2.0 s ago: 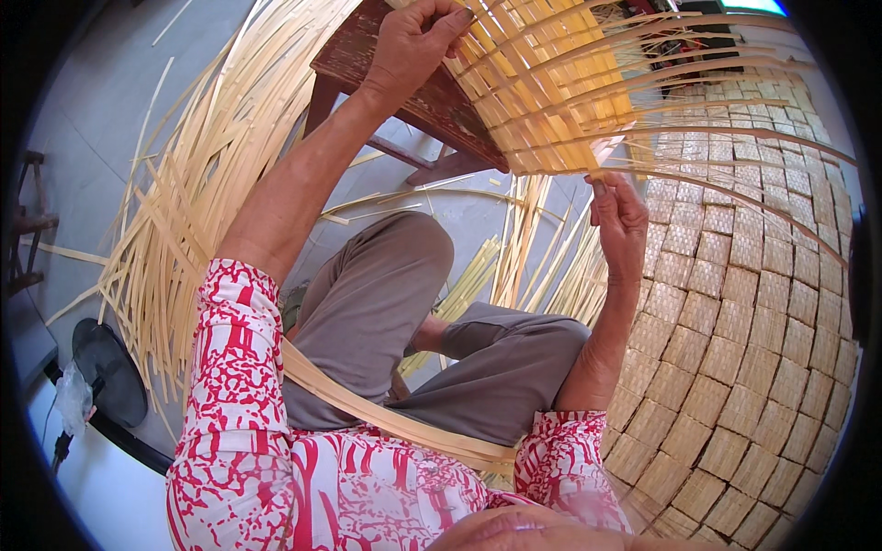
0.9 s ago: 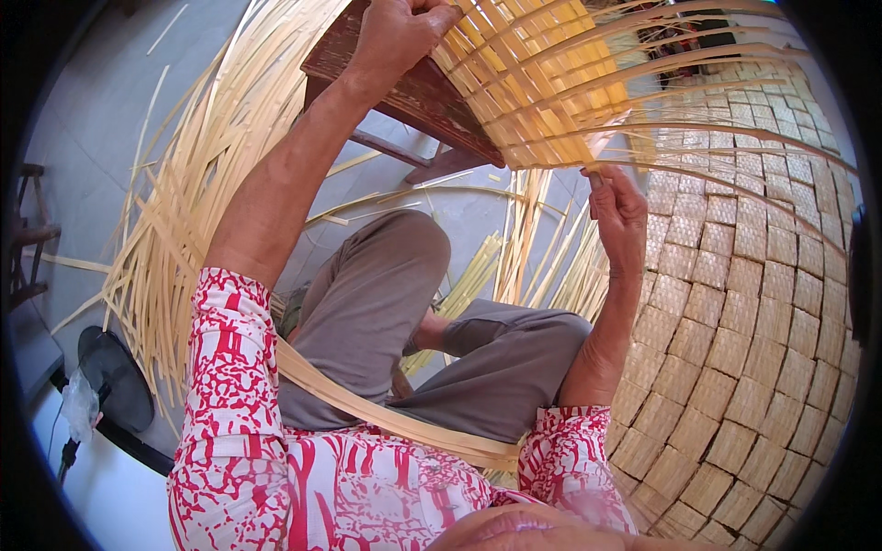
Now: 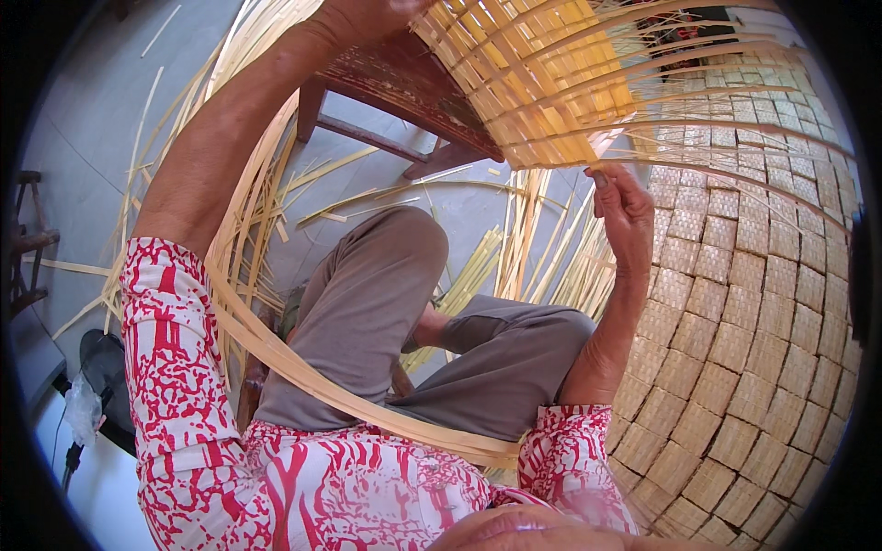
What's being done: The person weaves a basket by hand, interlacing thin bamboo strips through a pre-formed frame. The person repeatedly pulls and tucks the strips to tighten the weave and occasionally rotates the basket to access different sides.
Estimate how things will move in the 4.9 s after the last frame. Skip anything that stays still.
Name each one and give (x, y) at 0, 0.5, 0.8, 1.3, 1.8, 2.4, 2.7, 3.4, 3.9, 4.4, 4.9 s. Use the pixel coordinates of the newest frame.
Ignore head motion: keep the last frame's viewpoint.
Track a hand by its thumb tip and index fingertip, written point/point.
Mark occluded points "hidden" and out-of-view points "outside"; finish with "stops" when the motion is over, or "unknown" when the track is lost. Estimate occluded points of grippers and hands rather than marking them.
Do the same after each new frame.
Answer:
partly woven bamboo basket: (532, 72) (532, 70) (536, 74) (526, 31) (546, 82) (546, 127) (529, 150) (527, 184) (561, 69) (548, 42) (565, 27)
thin bamboo weaving strip: (554, 110) (558, 112) (561, 112) (573, 118) (629, 233) (636, 228) (629, 229) (523, 175) (568, 125) (588, 152) (605, 173)
left hand: outside outside outside (449, 4)/outside (552, 126)/(576, 110) (558, 133)/(556, 126) (511, 145)/(509, 137) (528, 178)/(547, 151) (508, 111)/(503, 100) (513, 111)/(508, 100) (509, 103)/(513, 89)
right hand: (596, 176)/(589, 171) (602, 176)/(596, 172) (603, 178)/(600, 172) (595, 164)/(593, 158) (566, 143)/(563, 131) (570, 145)/(569, 140) (541, 161)/(555, 167) (534, 167)/(548, 165) (576, 129)/(586, 127) (604, 139)/(600, 129) (583, 121)/(560, 123)

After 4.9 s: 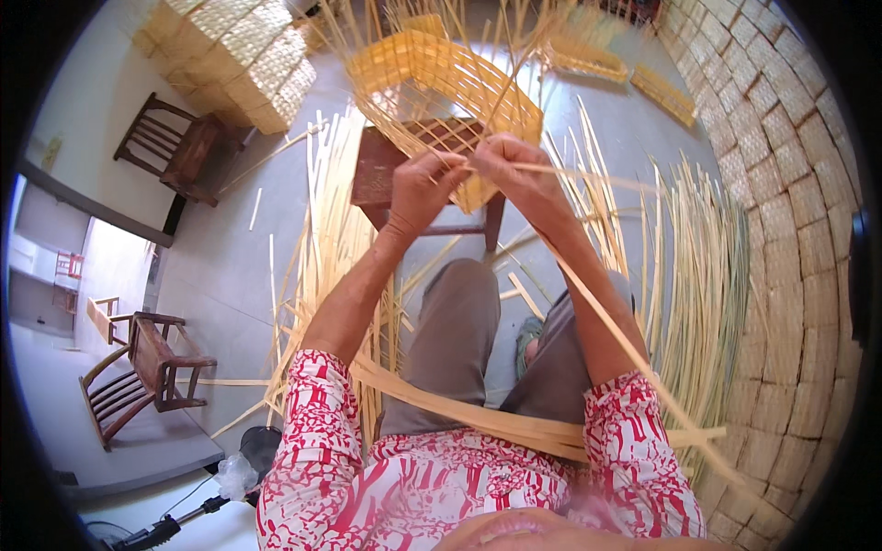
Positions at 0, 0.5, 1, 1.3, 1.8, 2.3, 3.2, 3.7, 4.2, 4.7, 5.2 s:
partly woven bamboo basket: (441, 107) (451, 114) (457, 116) (456, 117) (466, 119) (458, 124) (437, 151) (441, 159) (428, 149) (433, 160) (430, 165)
thin bamboo weaving strip: (551, 169) (580, 165) (589, 134) (585, 128) (592, 132) (536, 132) (541, 172) (564, 182) (571, 178) (562, 163) (545, 168)
left hand: (464, 173)/(460, 162) (468, 170)/(463, 161) (466, 165)/(461, 160) (462, 163)/(458, 161) (465, 166)/(461, 157) (448, 171)/(426, 171) (400, 189)/(358, 158) (368, 158)/(373, 155) (448, 179)/(451, 162) (453, 171)/(455, 166) (448, 175)/(442, 171)
right hand: (479, 158)/(479, 167) (505, 143)/(503, 105) (550, 114)/(539, 102) (555, 107)/(543, 112) (603, 137)/(579, 134) (567, 146)/(551, 125) (529, 173)/(524, 168) (515, 177)/(509, 172) (486, 175)/(479, 172) (481, 167)/(472, 163) (463, 192)/(460, 196)

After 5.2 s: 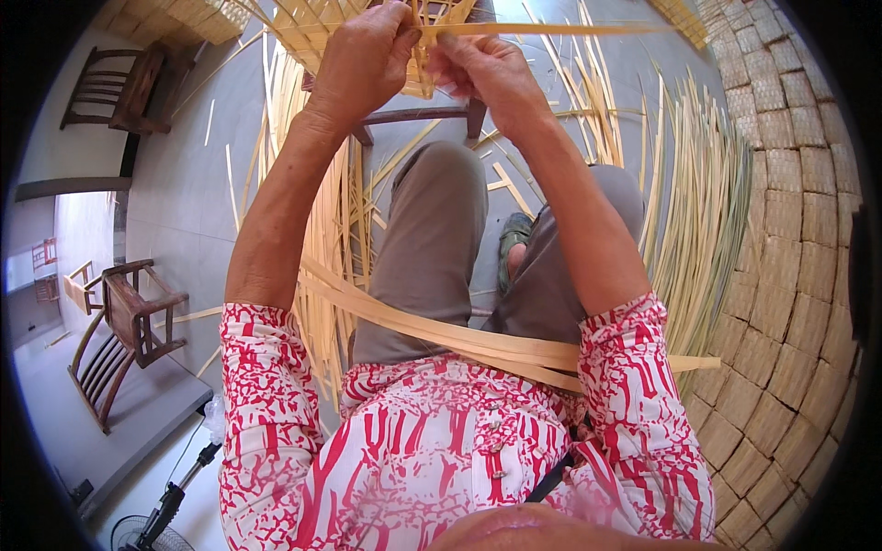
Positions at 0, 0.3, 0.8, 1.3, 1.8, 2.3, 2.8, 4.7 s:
partly woven bamboo basket: (393, 21) outside (394, 21) (408, 11) outside outside outside outside
thin bamboo weaving strip: (551, 29) (608, 75) (589, 62) outside (552, 9) (617, 68) (574, 33) (520, 17)
left hand: (418, 30)/(409, 26) (411, 43)/(402, 40) (409, 73)/(411, 64) (431, 112)/(422, 90) (393, 55)/(392, 45) (406, 53)/(401, 41) (406, 49)/(402, 38) (289, 24)/(254, 27)
right hand: (438, 50)/(433, 59) (432, 40)/(458, 37) (431, 70)/(479, 66) (445, 106)/(486, 88) (462, 44)/(464, 41) outside outside/(440, 13) (500, 1)/(492, 7)

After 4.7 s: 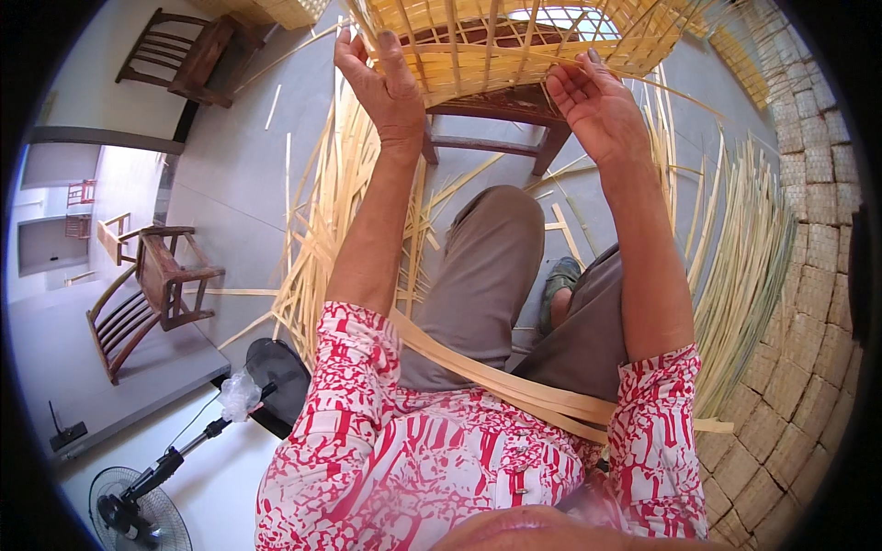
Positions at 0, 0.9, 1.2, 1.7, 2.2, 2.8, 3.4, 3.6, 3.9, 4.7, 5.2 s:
partly woven bamboo basket: (517, 34) (529, 14) (531, 14) (558, 0) (543, 11) (498, 58) (494, 38) (509, 38) (501, 36) (489, 44) (481, 38)
thin bamboo weaving strip: (606, 74) (678, 96) (688, 127) (643, 267) (605, 84) (623, 89) (643, 156) (644, 197) (639, 232) (596, 68) (687, 105)
left hand: (392, 37)/(352, 30) (536, 63)/(544, 44) (538, 53)/(535, 46) (538, 52)/(534, 47) (521, 44)/(537, 25) (483, 106)/(486, 91) (534, 88)/(525, 79) (537, 83)/(527, 75) (541, 83)/(532, 76) (536, 60)/(541, 55) (575, 89)/(589, 73)
right hand: (591, 55)/(581, 59) (593, 57)/(591, 51) (602, 63)/(597, 58) (564, 33)/(557, 27) (586, 53)/(570, 42) (616, 89)/(606, 88) (602, 62)/(576, 49) (562, 63)/(554, 16) (617, 52)/(605, 55) (650, 65)/(650, 48) (654, 118)/(658, 98)

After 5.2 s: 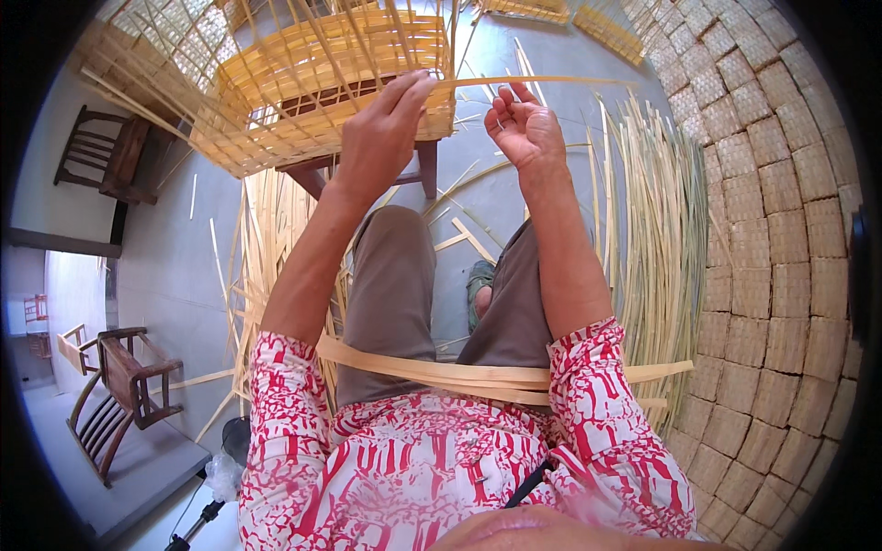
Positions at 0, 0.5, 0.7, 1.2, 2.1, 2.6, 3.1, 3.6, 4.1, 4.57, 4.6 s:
partly woven bamboo basket: (328, 90) (316, 84) (320, 83) (314, 75) (332, 84) (359, 127) (380, 153) (334, 78) (328, 68) (329, 60) (330, 60)
thin bamboo weaving strip: (531, 79) (576, 101) (591, 130) (615, 139) (534, 114) (396, 140) (379, 160) (437, 74) (494, 171) (487, 184) (489, 189)
left hand: (417, 105)/(424, 87) (430, 78)/(424, 74) (433, 81)/(429, 79) (441, 77)/(435, 76) (380, 109)/(377, 103) (369, 148)/(374, 136) (357, 169)/(359, 146) (340, 129)/(338, 127) (346, 126)/(342, 124) stops
right hand: (509, 104)/(510, 85) (473, 78)/(465, 59) (458, 75)/(458, 42) (468, 55)/(470, 62) (407, 110)/(413, 102) (402, 134)/(422, 121) (389, 143)/(421, 123) (418, 105)/(410, 106) (362, 94)/(350, 70) (389, 51)/(386, 34) (386, 59)/(385, 32)

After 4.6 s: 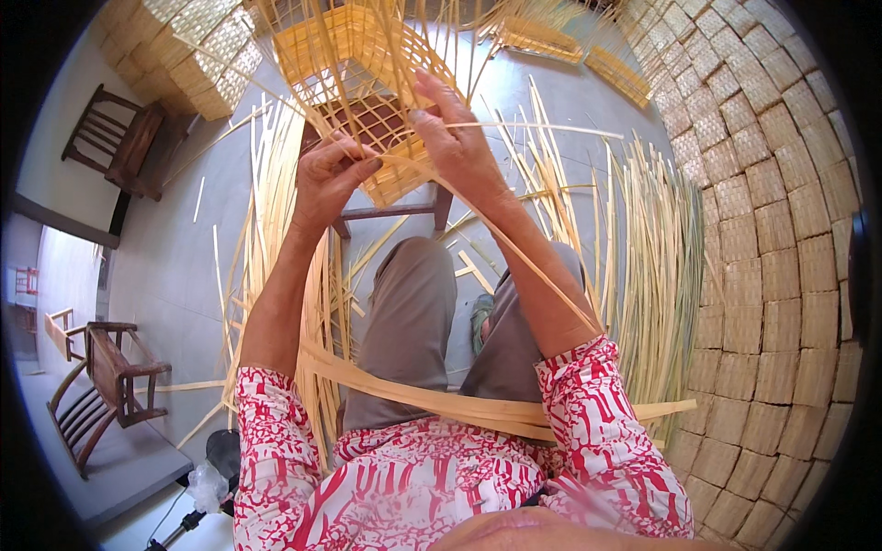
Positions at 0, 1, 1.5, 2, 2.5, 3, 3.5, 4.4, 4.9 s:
partly woven bamboo basket: (367, 96) (381, 101) (393, 121) (393, 134) (392, 119) (383, 135) (394, 140) (401, 160) (407, 150)
thin bamboo weaving strip: (503, 237) (448, 80) (456, 132) (426, 145) (415, 145) (411, 154) (425, 144) (422, 151) (428, 163)
left hand: (376, 163)/(374, 157) (365, 148)/(360, 143) (342, 151)/(340, 149) (337, 147)/(337, 138) (363, 158)/(323, 128) (356, 151)/(325, 129) (393, 144)/(391, 120) (400, 118)/(399, 111) (415, 162)/(420, 151)
right hand: (423, 105)/(422, 76) (546, 84)/(519, 86) (477, 122)/(491, 100) (483, 148)/(475, 144) (467, 150)/(457, 147) (457, 153)/(449, 151) (461, 147)/(454, 144) (456, 152)/(450, 152) (438, 168)/(436, 159)

